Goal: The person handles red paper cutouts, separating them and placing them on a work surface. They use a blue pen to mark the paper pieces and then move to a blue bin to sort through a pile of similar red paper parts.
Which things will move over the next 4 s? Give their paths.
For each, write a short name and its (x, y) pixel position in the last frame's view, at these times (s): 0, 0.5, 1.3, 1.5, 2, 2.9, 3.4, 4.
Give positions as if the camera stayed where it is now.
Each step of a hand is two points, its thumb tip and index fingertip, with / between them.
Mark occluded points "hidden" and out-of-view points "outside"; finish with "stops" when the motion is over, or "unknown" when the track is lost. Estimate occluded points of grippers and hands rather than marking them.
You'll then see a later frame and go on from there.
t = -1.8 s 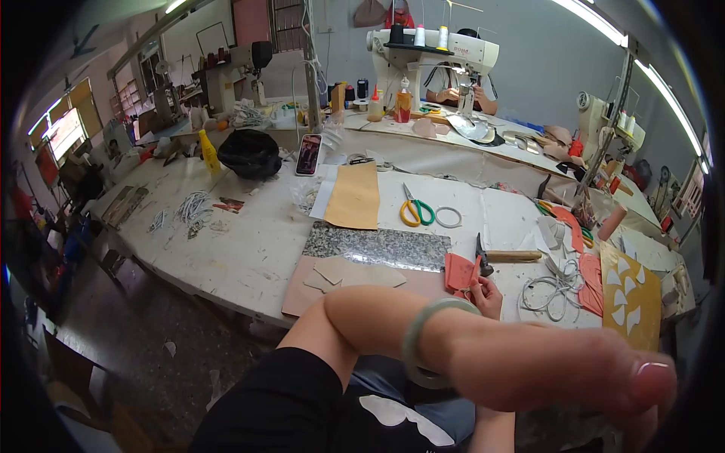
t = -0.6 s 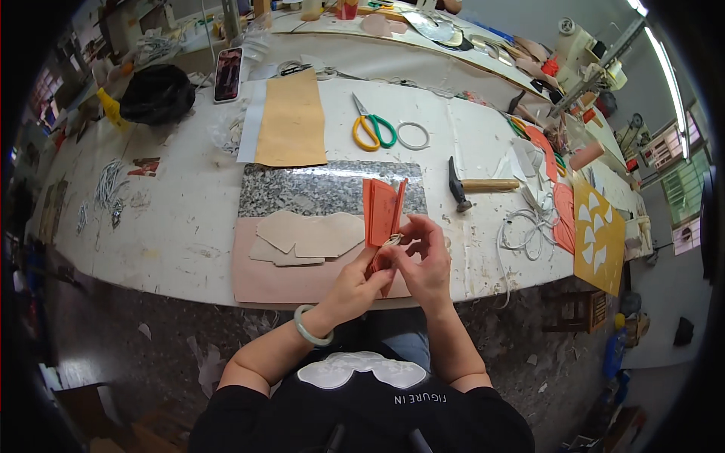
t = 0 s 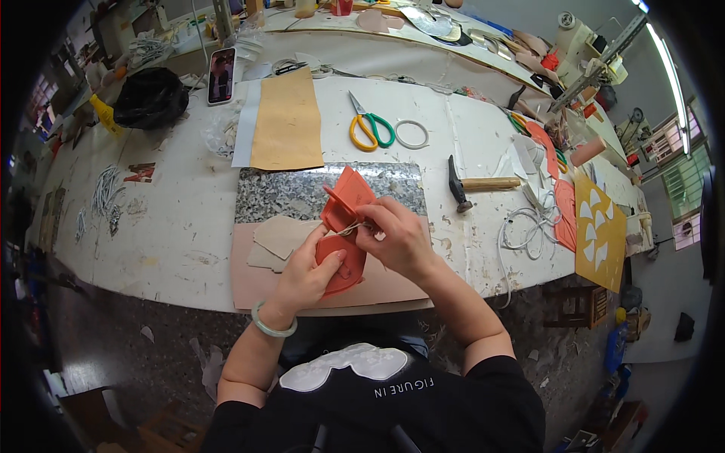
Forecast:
stack of red paper cutouts: (344, 236) (359, 245) (351, 318) (376, 205) (397, 187) (407, 214) (398, 216) (400, 199)
red paper strip with rubber band: (343, 205) (373, 195) (445, 143) (423, 135) (420, 167) stops
stack of beige cut pieces: (281, 242) (281, 242) (281, 242) (281, 242) (281, 242) (331, 240) (324, 306) (316, 236)
left hand: (342, 253)/(342, 225) (345, 261)/(358, 238) (318, 310)/(336, 305) (360, 225)/(366, 215) (392, 194)/(393, 190) (343, 268)/(335, 212) (305, 313)/(319, 290) (313, 242)/(320, 227)
right hand: (363, 227)/(361, 210) (408, 211)/(404, 198) (460, 152)/(454, 141) (442, 150)/(435, 143) (412, 185)/(408, 178) (437, 224)/(430, 213) (435, 218)/(432, 189) (406, 212)/(412, 190)

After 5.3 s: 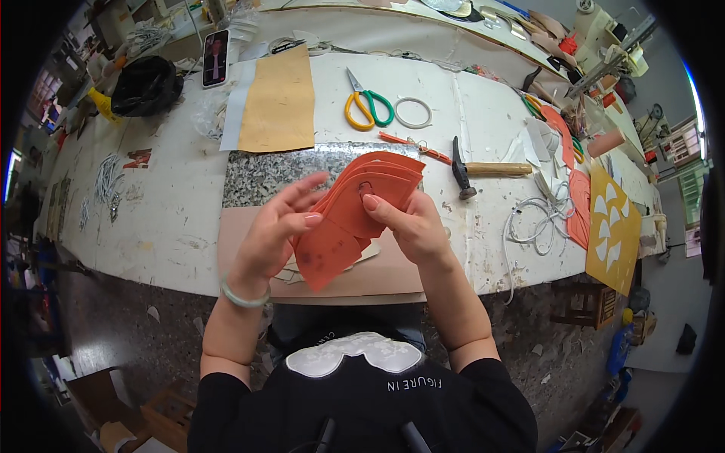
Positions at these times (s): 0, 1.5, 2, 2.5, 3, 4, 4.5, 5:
stack of red paper cutouts: (353, 213) (329, 194) (330, 193) (300, 183) (304, 181) (338, 209) (307, 191) (385, 222)
left hand: (321, 219)/(332, 182) (290, 205)/(313, 192) (301, 207)/(313, 184) (288, 204)/(300, 184) (283, 192)/(305, 180) (318, 225)/(323, 200) (302, 217)/(313, 199) (284, 208)/(314, 203)
right hand: (371, 198)/(359, 181) (394, 201)/(394, 182) (394, 205)/(393, 185) (412, 201)/(409, 182) (404, 203)/(415, 178) (392, 215)/(395, 183) (408, 210)/(403, 188) (419, 206)/(417, 183)

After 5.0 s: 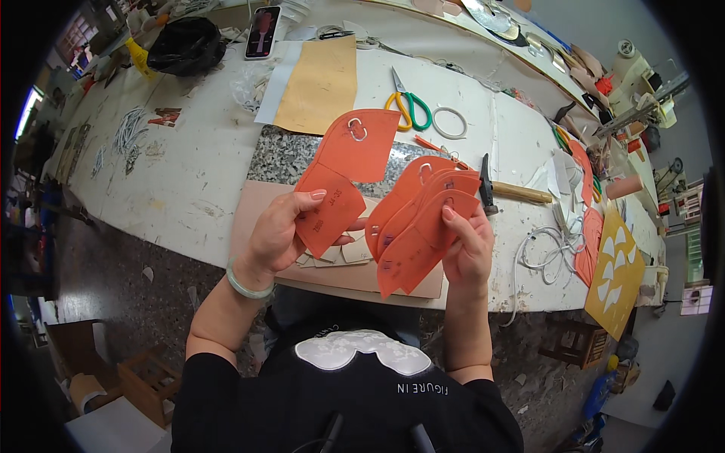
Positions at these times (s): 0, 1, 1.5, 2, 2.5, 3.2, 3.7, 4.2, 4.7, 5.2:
stack of red paper cutouts: (413, 221) (361, 187) (354, 182) (335, 166) (317, 173) (240, 159) (200, 173) (204, 181) stops
single red paper cutout: hidden hidden hidden hidden (403, 190) (315, 176) (338, 151) (342, 210) (336, 247) (335, 249)
left hand: (317, 188)/(346, 189) (324, 196)/(344, 179) (322, 197)/(336, 174) (312, 187)/(329, 168) (315, 202)/(318, 170) (269, 203)/(254, 174) (195, 195)/(189, 175) (248, 213)/(246, 186) (300, 246)/(301, 225) (300, 253)/(300, 228)
right hand: (448, 211)/(449, 188) (427, 211)/(431, 187) (417, 207)/(417, 185) (456, 216)/(475, 189) (373, 261)/(361, 243) (322, 168)/(323, 162) (343, 163)/(342, 155) (332, 241)/(333, 219) (435, 86)/(434, 87) (385, 46)/(383, 47)

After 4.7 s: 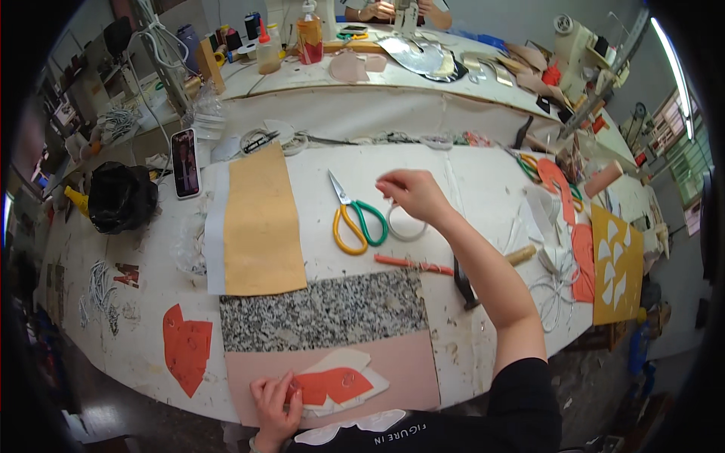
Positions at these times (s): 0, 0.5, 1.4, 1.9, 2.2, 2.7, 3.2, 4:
single red paper cutout: (330, 386) (330, 388) (333, 384) (331, 385) (334, 384) (337, 396) (332, 401) (315, 386)
tan sheet with white backing: (259, 223) (259, 223) (259, 223) (253, 217) (267, 162) (243, 228) stops
left hand: (297, 394)/(292, 377) (300, 397)/(292, 380) (300, 393)/(293, 377) (304, 392)/(296, 377) (306, 393)/(299, 376) (300, 405)/(295, 389) (292, 409)/(285, 395) (277, 390)/(271, 374)
right hand: (382, 186)/(381, 184) (319, 133)/(318, 133) (344, 119)/(346, 111) (248, 226)/(243, 213) (270, 136)/(262, 143) (287, 255)/(304, 255) (328, 287)/(332, 278) (436, 269)/(439, 257)

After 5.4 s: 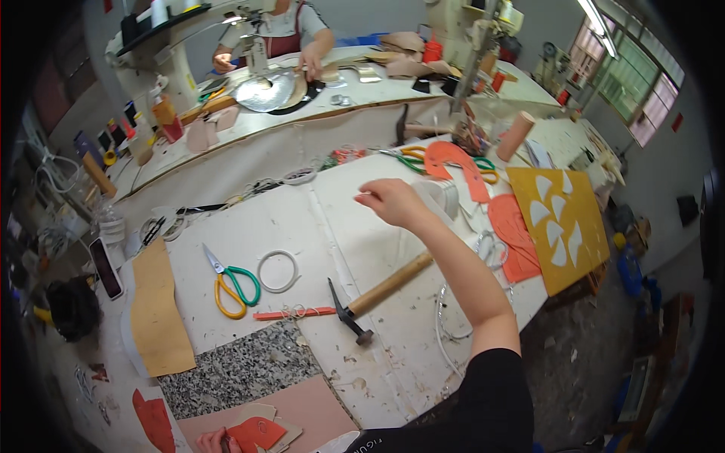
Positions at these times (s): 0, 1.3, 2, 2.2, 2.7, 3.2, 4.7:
tan sheet with white backing: (155, 311) (155, 311) (155, 311) (165, 314) (167, 290) (161, 306) (161, 306)
left hand: (232, 440)/(223, 430) (241, 445)/(230, 436) (241, 446)/(209, 440) (193, 445)/(169, 445) (182, 419)/(145, 409) (225, 451)/(197, 435) (207, 452)/(199, 439)
right hand: (361, 198)/(364, 194) (249, 179)/(246, 177) (173, 352)/(155, 327) (171, 339)/(152, 316) (166, 291)/(162, 279) (218, 325)/(209, 297) (358, 396)/(356, 392)

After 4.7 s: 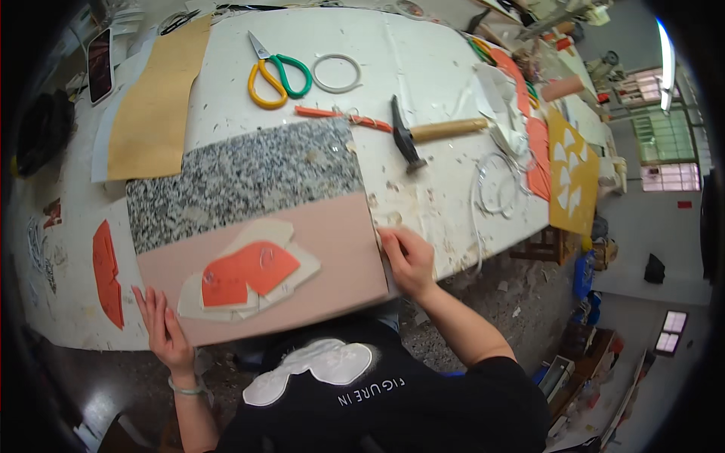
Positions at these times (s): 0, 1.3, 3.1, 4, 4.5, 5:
thin pen with blue end: hidden hidden (558, 58) (470, 90) (465, 120) (291, 206)
left hand: (166, 314)/(160, 293) (128, 254)/(109, 244) (408, 96)/(390, 71) (286, 102)/(287, 92) (220, 258)/(213, 221) (245, 290)/(205, 243)
right hand: (383, 236)/(380, 232) (409, 206)/(397, 205) (551, 54)/(548, 55) (458, 91)/(458, 92) (447, 133)/(442, 120) (275, 248)/(279, 218)

